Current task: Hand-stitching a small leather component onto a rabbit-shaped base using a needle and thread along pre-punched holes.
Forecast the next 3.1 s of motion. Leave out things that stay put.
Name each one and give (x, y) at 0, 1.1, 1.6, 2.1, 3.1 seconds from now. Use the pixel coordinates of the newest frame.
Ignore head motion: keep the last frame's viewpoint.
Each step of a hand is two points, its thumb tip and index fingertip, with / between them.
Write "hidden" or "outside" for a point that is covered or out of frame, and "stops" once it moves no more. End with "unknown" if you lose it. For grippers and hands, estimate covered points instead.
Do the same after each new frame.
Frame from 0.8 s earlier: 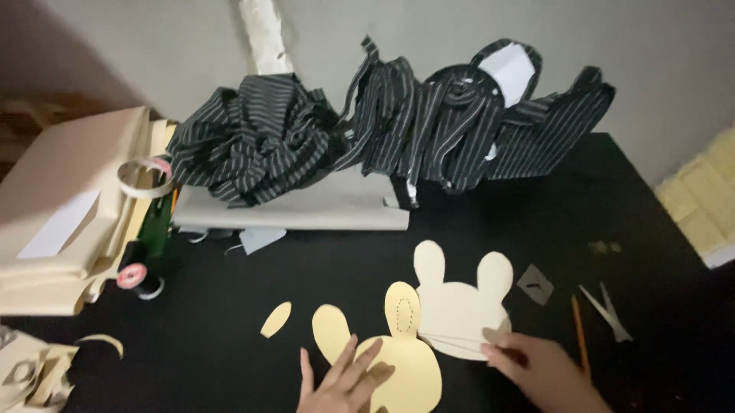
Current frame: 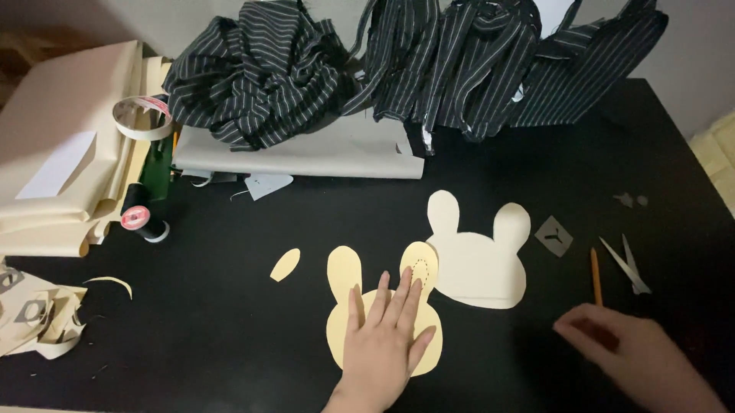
yellow rabbit-shaped leather base with stitched ear: (384, 315) (385, 320) (405, 328) (400, 317) (400, 317)
needle and dark thread: (505, 307) hidden (494, 288) (390, 307) (396, 295)
left hand: (432, 328)/(418, 279) (403, 370)/(397, 348) (367, 294)/(356, 272) (410, 335)/(436, 327) (379, 323)/(409, 322)
right hand: (567, 335)/(556, 335) (648, 356)/(627, 318) (631, 316)/(624, 272) (432, 407)/(440, 407) outside/(435, 405)

